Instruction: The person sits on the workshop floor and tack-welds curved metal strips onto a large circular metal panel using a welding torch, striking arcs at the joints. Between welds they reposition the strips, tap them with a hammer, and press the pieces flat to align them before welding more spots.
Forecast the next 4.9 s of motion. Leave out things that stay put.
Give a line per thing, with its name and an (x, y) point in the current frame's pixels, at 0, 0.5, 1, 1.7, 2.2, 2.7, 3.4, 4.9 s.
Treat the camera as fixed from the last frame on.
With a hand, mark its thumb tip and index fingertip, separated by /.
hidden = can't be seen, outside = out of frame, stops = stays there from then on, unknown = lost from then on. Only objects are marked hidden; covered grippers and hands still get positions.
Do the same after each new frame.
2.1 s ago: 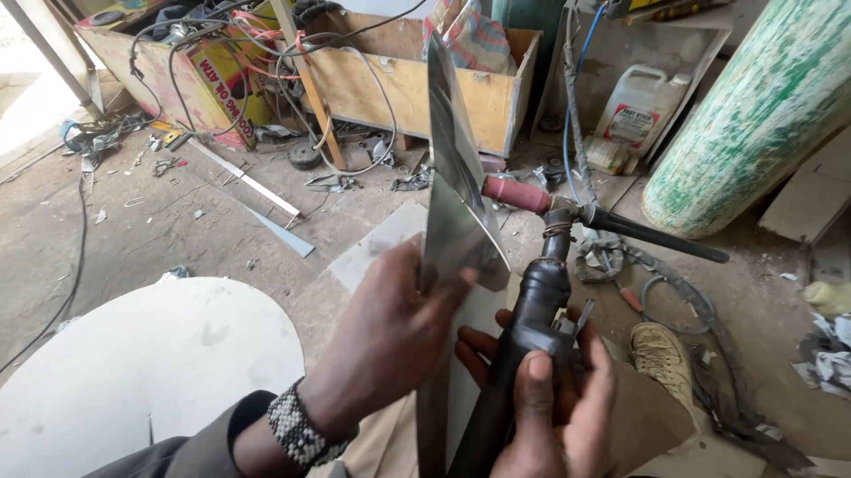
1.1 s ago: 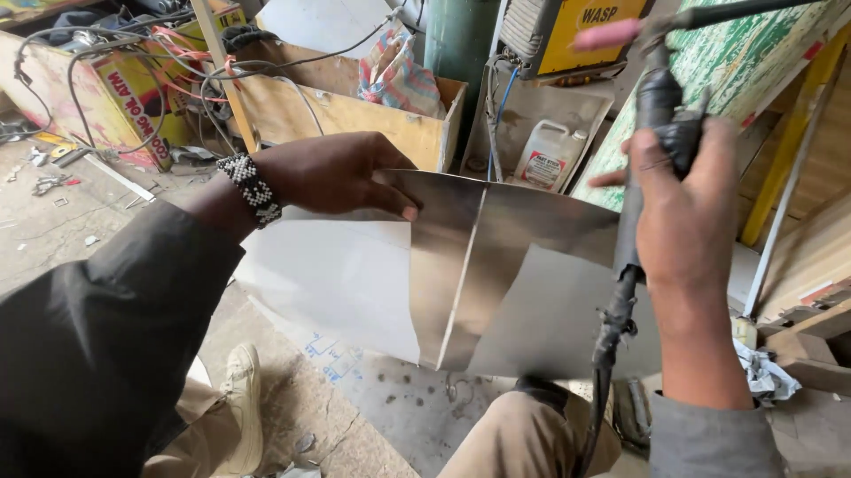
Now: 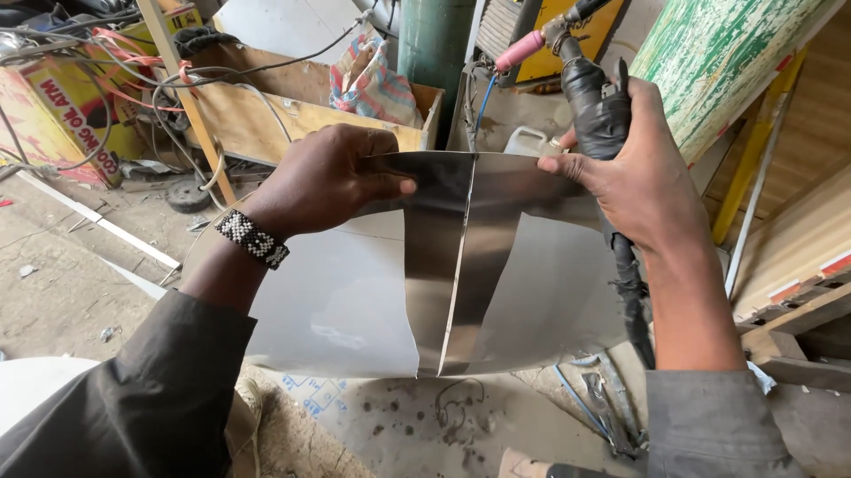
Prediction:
round steel sheet with slit and white film: (455, 276) (463, 257) (447, 255) (449, 257) (409, 271) (360, 262) (344, 247) (351, 256)
black welding torch with pink nozzle: (598, 119) (589, 108) (545, 106) (595, 86) (615, 127) (432, 232) (418, 220) (420, 226)
left hand: (414, 188)/(352, 178) (431, 160)/(378, 151) (415, 152)/(394, 157) (428, 174)/(370, 173) (369, 181)/(326, 204) (325, 157)/(281, 183) (319, 164)/(298, 171) (332, 161)/(313, 173)
right hand: (539, 155)/(599, 89) (531, 143)/(590, 90) (499, 136)/(557, 91) (539, 138)/(598, 69) (557, 142)/(612, 106) (430, 236)/(487, 192) (412, 231)/(468, 190) (403, 245)/(466, 195)

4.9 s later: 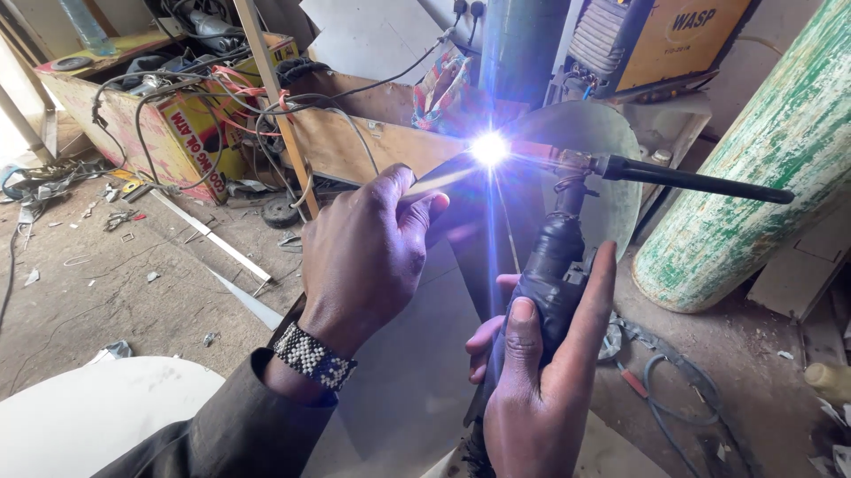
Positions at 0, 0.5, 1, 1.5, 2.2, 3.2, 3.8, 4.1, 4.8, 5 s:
black welding torch with pink nozzle: (549, 281) (553, 276) (555, 276) (552, 277) (553, 277) (556, 273) (552, 272) (556, 273) (566, 280) (561, 281)
left hand: (435, 196)/(412, 208) (436, 196)/(404, 217) (437, 197)/(405, 216) (443, 199)/(408, 217) (446, 197)/(413, 213) (450, 200)/(417, 216) (447, 196)/(443, 206) (451, 198)/(417, 211) (442, 191)/(409, 212) (441, 191)/(415, 207)
right hand: (528, 306)/(611, 243) (538, 300)/(617, 243) (541, 299)/(620, 243) (529, 300)/(614, 248) (536, 299)/(616, 248) (538, 295)/(625, 243) (531, 294)/(615, 238) (541, 296)/(621, 244) (549, 303)/(631, 254) (549, 304)/(626, 254)

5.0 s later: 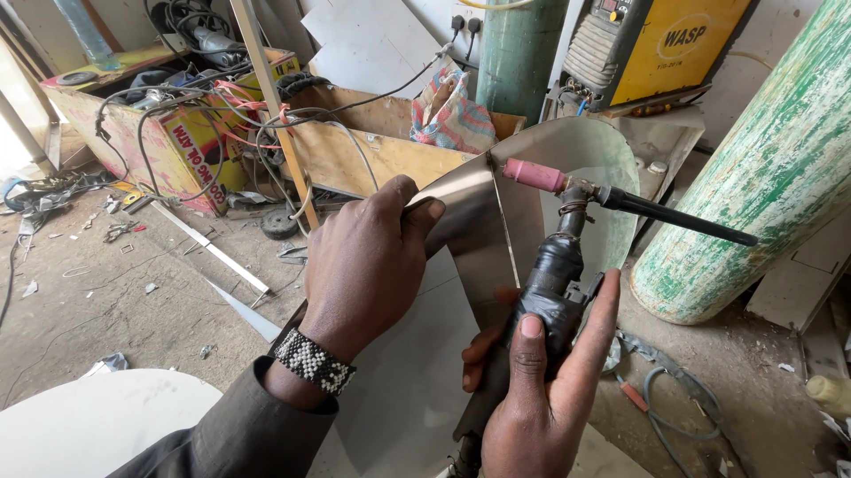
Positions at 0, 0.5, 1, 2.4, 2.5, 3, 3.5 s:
round steel sheet with slit and white film: (452, 305) (450, 307) (447, 309) (452, 308) (452, 308) (455, 315) (473, 354)
black welding torch with pink nozzle: (549, 296) (543, 294) (541, 295) (544, 295) (546, 295) (622, 301) (809, 149)
left hand: (432, 207)/(407, 222) (433, 207)/(404, 229) (435, 208)/(403, 233) (436, 206)/(403, 231) (436, 206)/(405, 229) (425, 199)/(386, 226) (401, 196)/(355, 226)
right hand: (536, 320)/(613, 269) (526, 316)/(607, 268) (514, 316)/(597, 265) (530, 317)/(607, 268) (531, 316)/(608, 266) (557, 299)/(639, 271) (741, 166)/(799, 142)

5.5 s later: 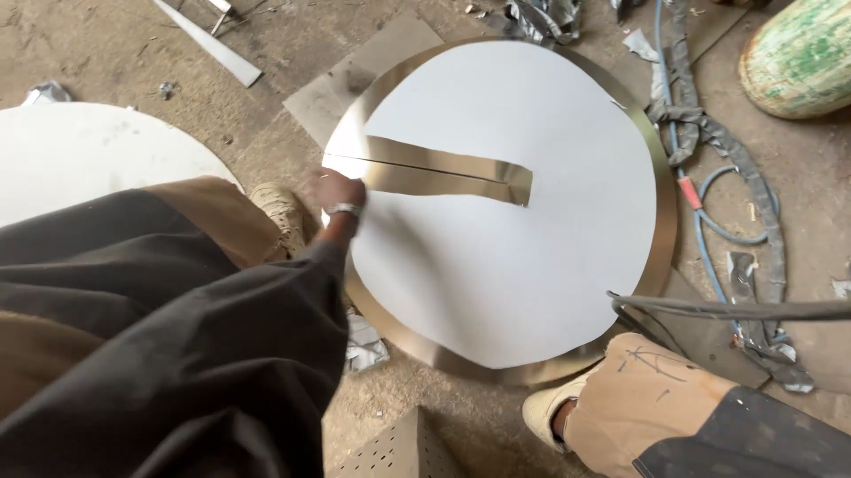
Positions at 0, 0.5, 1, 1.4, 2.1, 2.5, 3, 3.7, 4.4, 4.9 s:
black welding torch with pink nozzle: hidden hidden hidden (724, 163) (598, 17) (450, 30) (429, 80) (471, 93) (531, 131) (531, 131)
left hand: (376, 179)/(337, 172) (480, 225)/(474, 153) (477, 224)/(475, 158) (653, 146)/(647, 199) (621, 37)/(594, 42) (477, 32)/(448, 38) (443, 77)/(430, 92) (515, 118)/(491, 109) outside outside

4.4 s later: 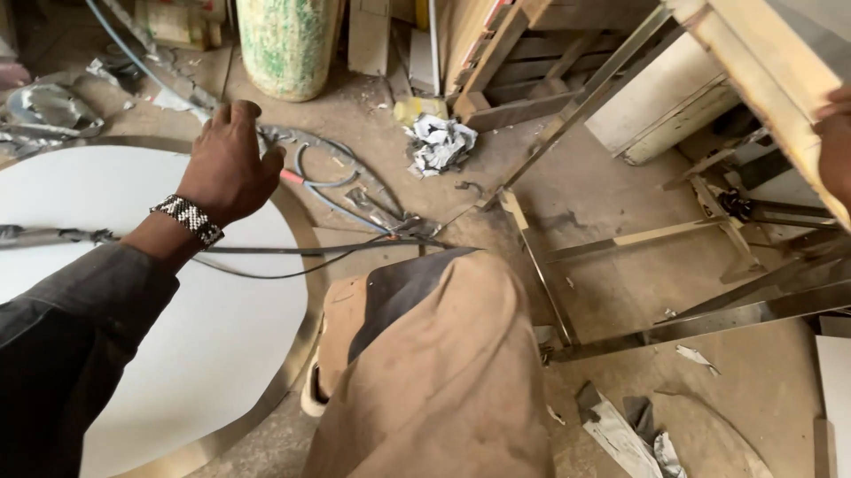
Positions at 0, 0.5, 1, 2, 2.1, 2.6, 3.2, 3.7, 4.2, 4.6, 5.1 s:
left hand: (278, 150)/(257, 114) (326, 137)/(310, 107) (247, 56)/(258, 53) outside outside outside outside outside outside outside outside

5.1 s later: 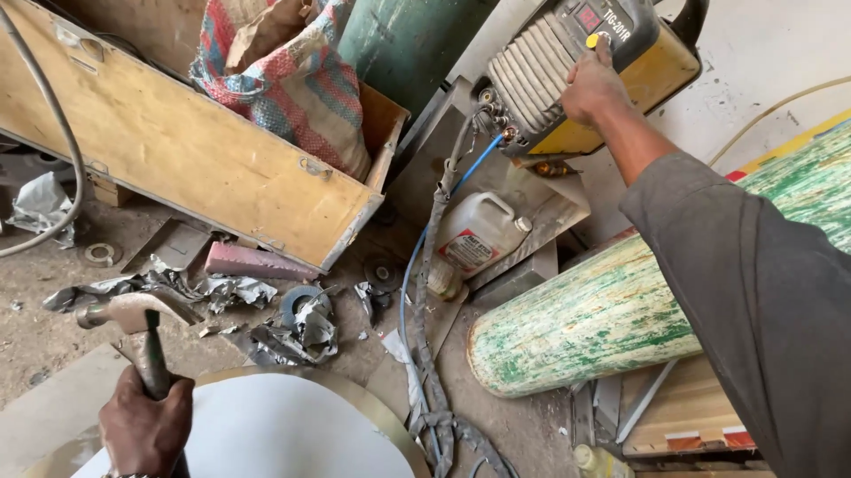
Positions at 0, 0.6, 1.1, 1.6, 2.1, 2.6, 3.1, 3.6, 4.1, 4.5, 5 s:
claw hammer: (152, 369) (142, 391) (199, 463) outside outside outside outside outside outside outside outside
left hand: (181, 387)/(166, 390) (166, 398)/(149, 401) (208, 467)/(206, 452) outside outside outside outside outside outside outside outside
right hand: (587, 110)/(565, 90) (505, 144)/(492, 125) outside outside outside outside outside outside outside outside outside

